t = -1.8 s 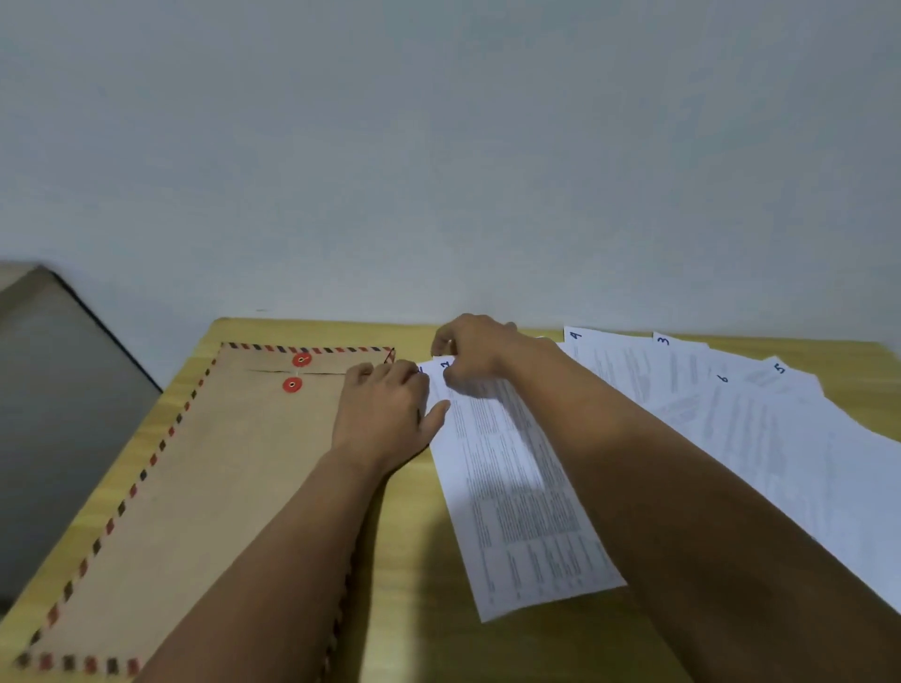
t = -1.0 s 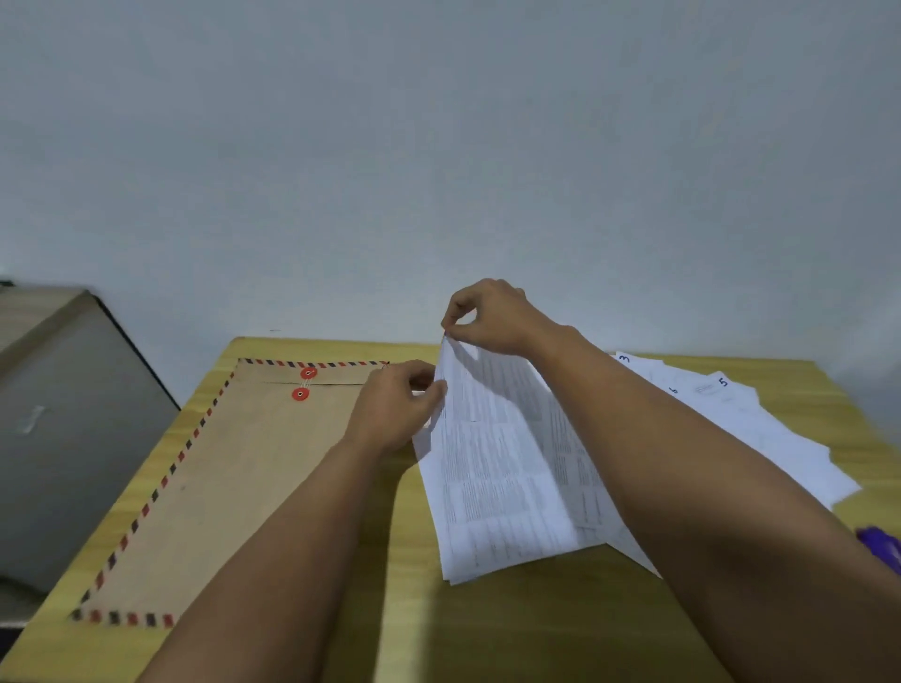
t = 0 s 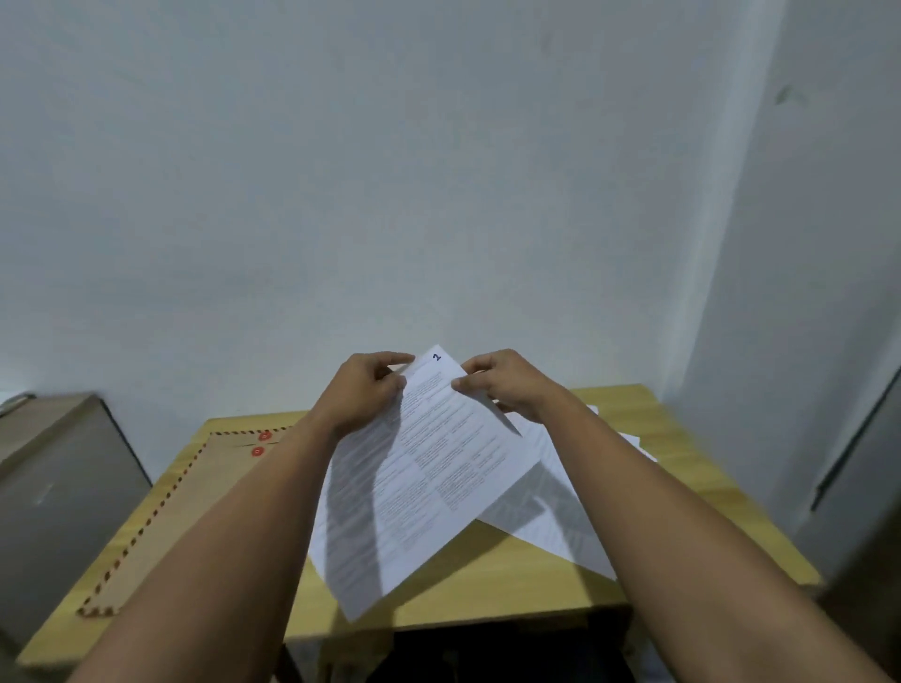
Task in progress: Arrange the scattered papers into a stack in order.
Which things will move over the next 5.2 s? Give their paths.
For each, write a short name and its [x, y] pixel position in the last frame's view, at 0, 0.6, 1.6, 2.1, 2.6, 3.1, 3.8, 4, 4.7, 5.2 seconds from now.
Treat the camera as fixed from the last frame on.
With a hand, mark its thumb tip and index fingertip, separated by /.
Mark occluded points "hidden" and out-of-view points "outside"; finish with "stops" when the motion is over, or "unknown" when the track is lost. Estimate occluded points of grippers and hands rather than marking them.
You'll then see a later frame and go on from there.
printed sheet numbered 1: [411, 472] [384, 497] [315, 523] [306, 514] [306, 480] [369, 460] [389, 472] [393, 501] [398, 502] [410, 504]
printed sheet numbered 2: [345, 473] [345, 473] [398, 480] [391, 458] [388, 397] [421, 365] hidden hidden hidden hidden
left hand: [399, 375]/[411, 355] [365, 427]/[385, 418] [301, 451]/[318, 437] [297, 444]/[316, 428] [285, 394]/[303, 372] [337, 357]/[354, 329] [371, 376]/[371, 343] [376, 412]/[389, 391] [388, 430]/[403, 419] [400, 431]/[412, 420]
right hand: [456, 388]/[456, 387] [440, 417]/[430, 413] [373, 440]/[375, 415] [379, 400]/[381, 403] [409, 330]/[406, 336] [436, 336]/[430, 344] [440, 372]/[434, 366] [447, 410]/[442, 395] [512, 416]/[511, 397] [501, 415]/[507, 400]

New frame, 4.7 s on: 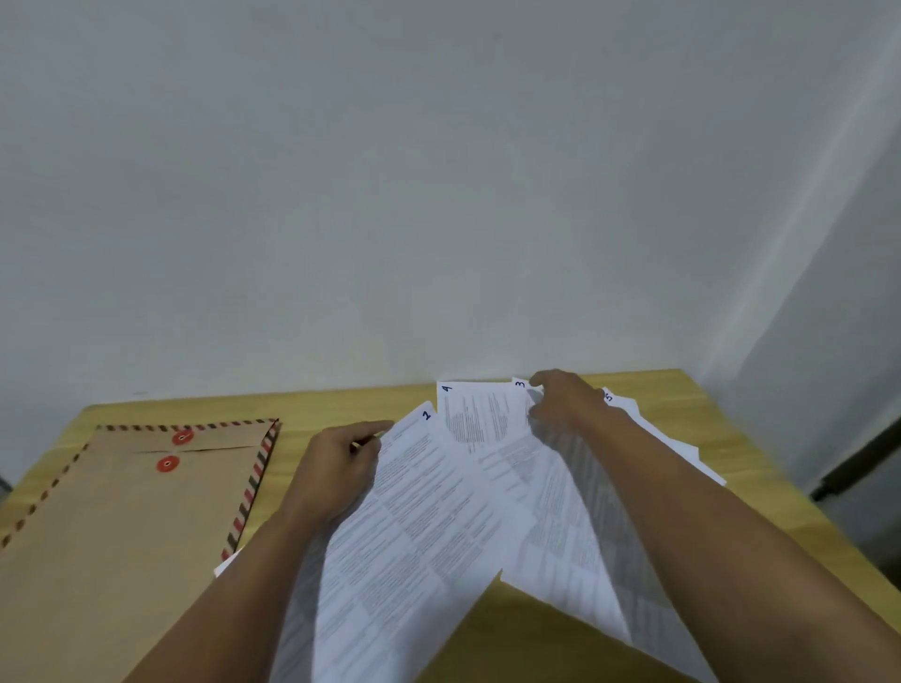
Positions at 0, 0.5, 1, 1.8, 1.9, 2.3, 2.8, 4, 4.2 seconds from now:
printed sheet numbered 1: [387, 549] [402, 543] [399, 543] [399, 540] [400, 541] [400, 542] [400, 543] [401, 509] [433, 474]
printed sheet numbered 3: [527, 393] [528, 404] [526, 409] [527, 413] [528, 414] [530, 414] [530, 417] [597, 324] [606, 336]
left hand: [371, 441]/[392, 424] [385, 437]/[403, 421] [387, 436]/[404, 418] [388, 438]/[405, 421] [389, 438]/[406, 421] [391, 438]/[408, 423] [390, 438]/[408, 424] [396, 363]/[422, 348] [402, 335]/[431, 316]
right hand: [537, 414]/[531, 386] [519, 410]/[524, 388] [519, 413]/[529, 397] [521, 414]/[529, 399] [521, 414]/[527, 396] [518, 415]/[520, 384] [519, 413]/[525, 394] [621, 204]/[615, 200] [596, 210]/[588, 206]

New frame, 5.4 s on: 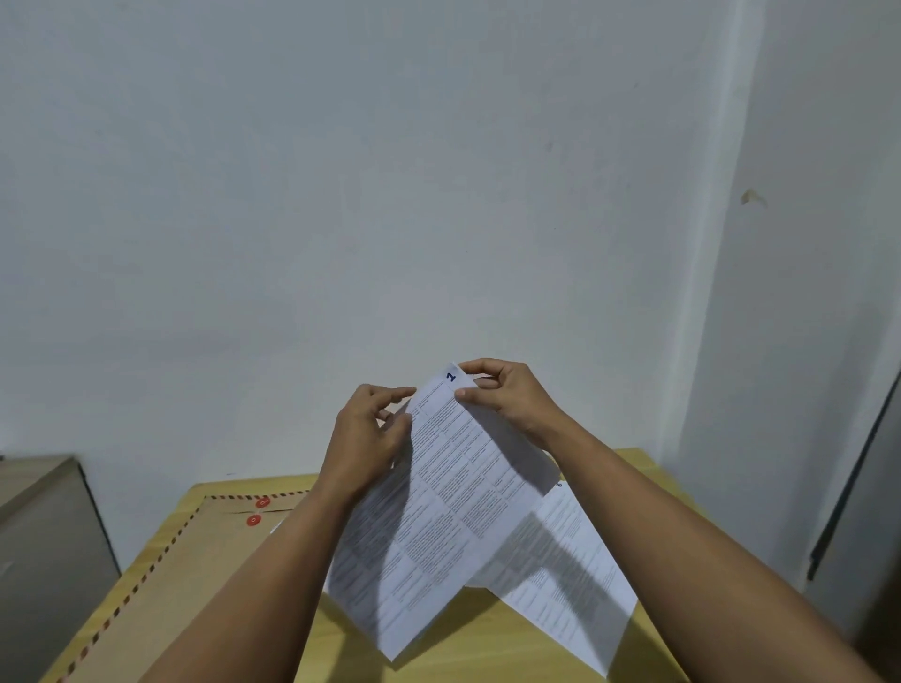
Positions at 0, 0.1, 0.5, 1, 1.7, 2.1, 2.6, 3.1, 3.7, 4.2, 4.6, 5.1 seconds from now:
printed sheet numbered 1: [427, 500] [428, 496] [415, 526] [398, 564] [396, 566] [390, 548] [399, 489] [423, 486] [448, 561] [469, 579] [480, 595] [477, 584]
printed sheet numbered 4: hidden hidden hidden [479, 504] [492, 515] [474, 478] [489, 431] hidden hidden hidden hidden hidden
printed sheet numbered 5: [616, 501] [616, 501] [616, 501] [616, 501] [616, 501] [616, 501] [616, 501] [616, 501] [616, 501] [601, 502] [594, 501] [592, 485]
left hand: [407, 412]/[415, 389] [408, 414]/[413, 381] [403, 434]/[417, 401] [383, 495]/[395, 473] [385, 501]/[394, 479] [379, 476]/[391, 451] [392, 422]/[403, 388] [403, 405]/[408, 367] [438, 469]/[451, 450] [453, 503]/[475, 489] [466, 513]/[480, 499] [465, 508]/[478, 491]
right hand: [457, 395]/[456, 372] [457, 394]/[453, 371] [458, 411]/[453, 390] [469, 480]/[468, 459] [458, 491]/[471, 474] [458, 420]/[455, 420] [447, 379]/[440, 384] [456, 386]/[448, 382] [538, 440]/[532, 427] [614, 498]/[613, 489] [598, 496]/[612, 490] [604, 474]/[599, 477]

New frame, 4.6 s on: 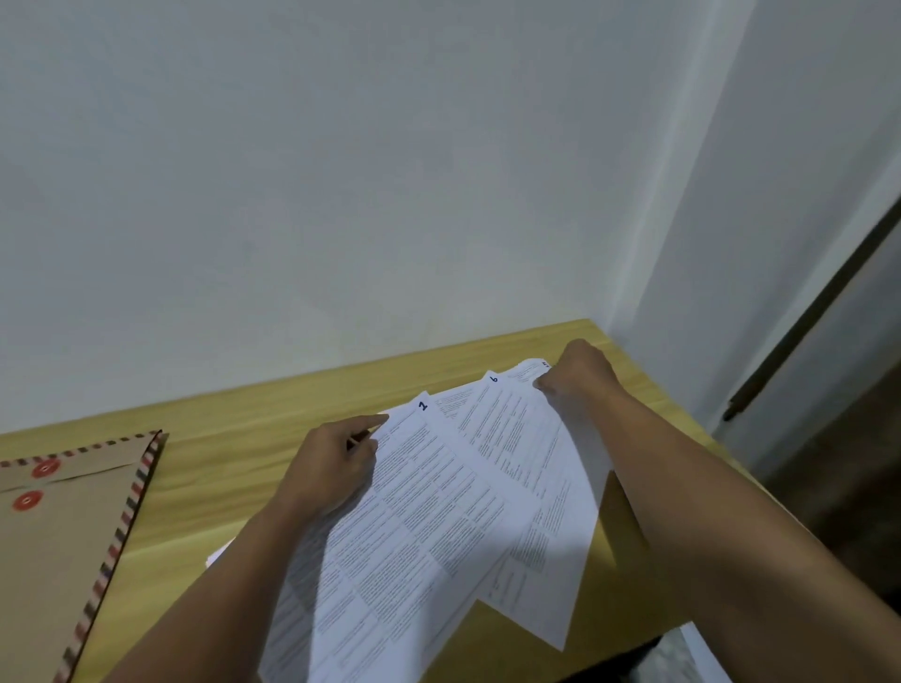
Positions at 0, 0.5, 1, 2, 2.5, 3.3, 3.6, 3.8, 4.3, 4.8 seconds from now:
printed sheet numbered 1: [394, 546] [389, 537] [322, 532] [251, 552] [243, 559] [228, 507] [215, 506] [227, 544] [206, 580] [199, 573]
printed sheet numbered 5: [535, 387] [532, 372] [482, 263] [408, 280] [409, 408] hidden hidden hidden hidden hidden
printed sheet numbered 6: [528, 486] [528, 486] [461, 380] hidden hidden hidden hidden hidden outside outside
left hand: [369, 442]/[388, 420] [366, 437]/[384, 412] [309, 401]/[325, 363] [213, 400]/[234, 344] [188, 410]/[213, 347] [166, 364]/[185, 304] [162, 370]/[162, 286] [162, 382]/[188, 330] [175, 411]/[197, 383] [152, 407]/[178, 372]
right hand: [544, 390]/[561, 382] [553, 363]/[547, 369] [522, 225]/[520, 217] [460, 142]/[455, 134] [347, 306]/[339, 317] [290, 309]/[265, 311] [295, 313]/[278, 305] [377, 322]/[367, 315] [437, 596]/[472, 536] [461, 541]/[480, 508]

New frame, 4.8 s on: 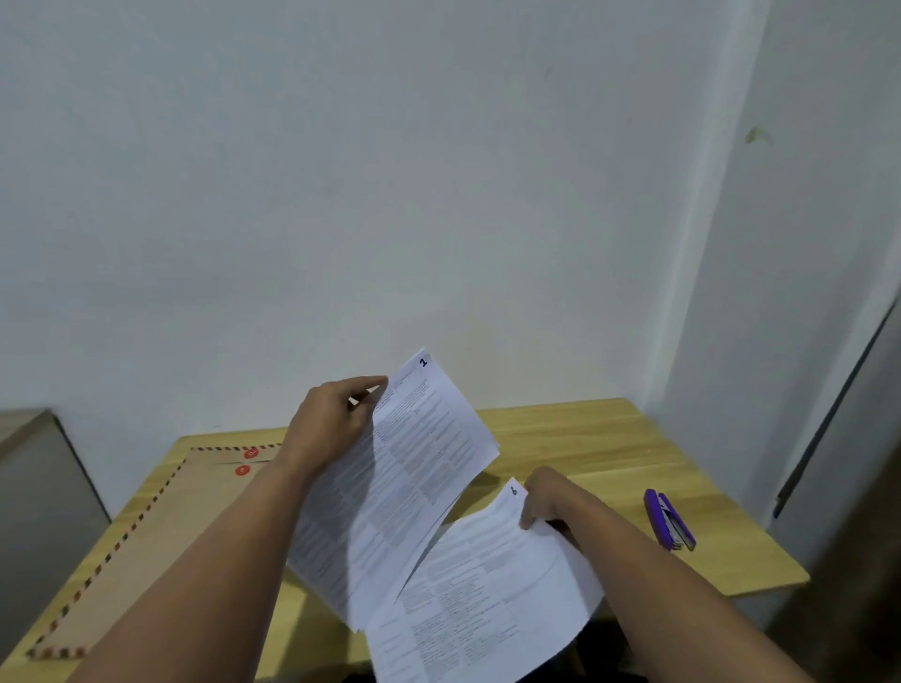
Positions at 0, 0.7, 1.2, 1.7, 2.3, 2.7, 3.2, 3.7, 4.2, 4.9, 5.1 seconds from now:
printed sheet numbered 1: [383, 486] [427, 443] [428, 444] [435, 445] [440, 449] [445, 461] [465, 478] [460, 416] [482, 397] [468, 409] [466, 407]
printed sheet numbered 6: [479, 591] [537, 383] hidden hidden hidden hidden hidden hidden hidden hidden hidden
left hand: [377, 393]/[386, 380] [418, 364]/[430, 348] [411, 364]/[422, 348] [414, 363]/[423, 344] [413, 376]/[429, 349] [415, 386]/[424, 377] [435, 426]/[440, 418] [414, 357]/[421, 350] [418, 384]/[434, 371] [421, 414]/[432, 410] [416, 410]/[433, 406]
right hand: [520, 530]/[534, 513] [491, 333]/[483, 342] [484, 342]/[467, 335] [484, 345]/[464, 339] [492, 357]/[481, 331] [508, 385]/[500, 365] [524, 407]/[514, 396] [536, 349]/[560, 336] [540, 355]/[559, 336] [517, 411]/[502, 401] [515, 405]/[502, 396]

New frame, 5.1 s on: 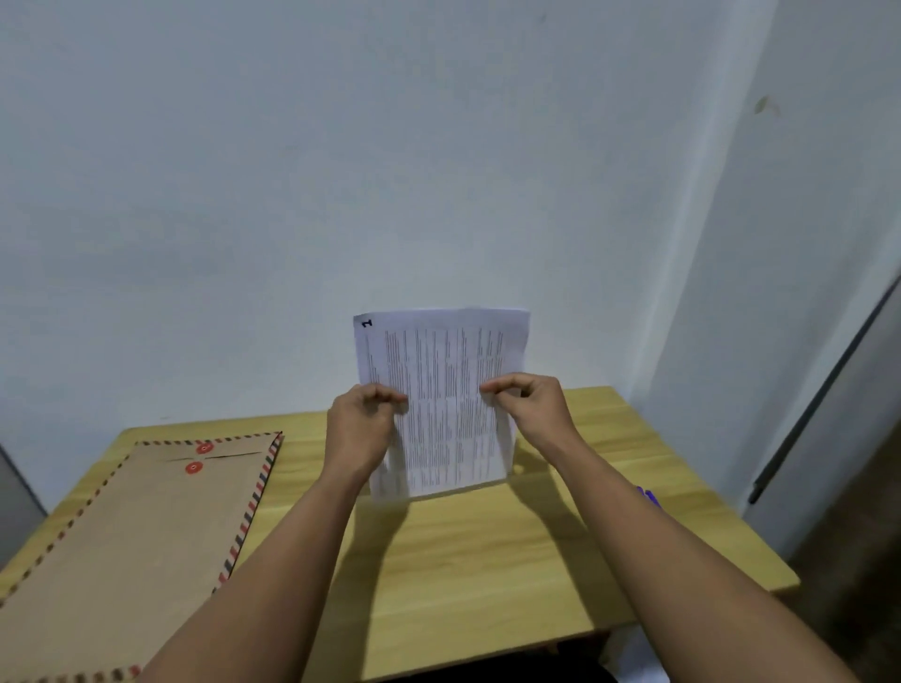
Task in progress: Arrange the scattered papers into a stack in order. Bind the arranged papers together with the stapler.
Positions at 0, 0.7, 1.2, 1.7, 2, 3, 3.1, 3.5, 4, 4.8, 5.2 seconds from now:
printed sheet numbered 1: [442, 403] [417, 419] [421, 506] [431, 560] stops
purple stapler: [649, 499] [649, 499] [649, 499] [649, 517] [649, 524] [533, 466] [532, 463] [539, 459] [529, 448] [507, 460] [520, 458]
left hand: [385, 405]/[404, 401] [379, 370]/[386, 383] [428, 424]/[437, 413] [433, 494]/[457, 481] [440, 499]/[459, 472] [445, 500]/[472, 474] [452, 496]/[472, 476] [472, 496]/[468, 485] stops
right hand: [497, 400]/[482, 390] [515, 368]/[502, 359] [491, 432]/[484, 421] [563, 467]/[586, 461] [622, 529]/[644, 519] [550, 486]/[533, 479] [550, 489]/[532, 480] [552, 489]/[528, 468] [532, 474]/[520, 465] [514, 480]/[514, 474] [508, 492]/[519, 474]

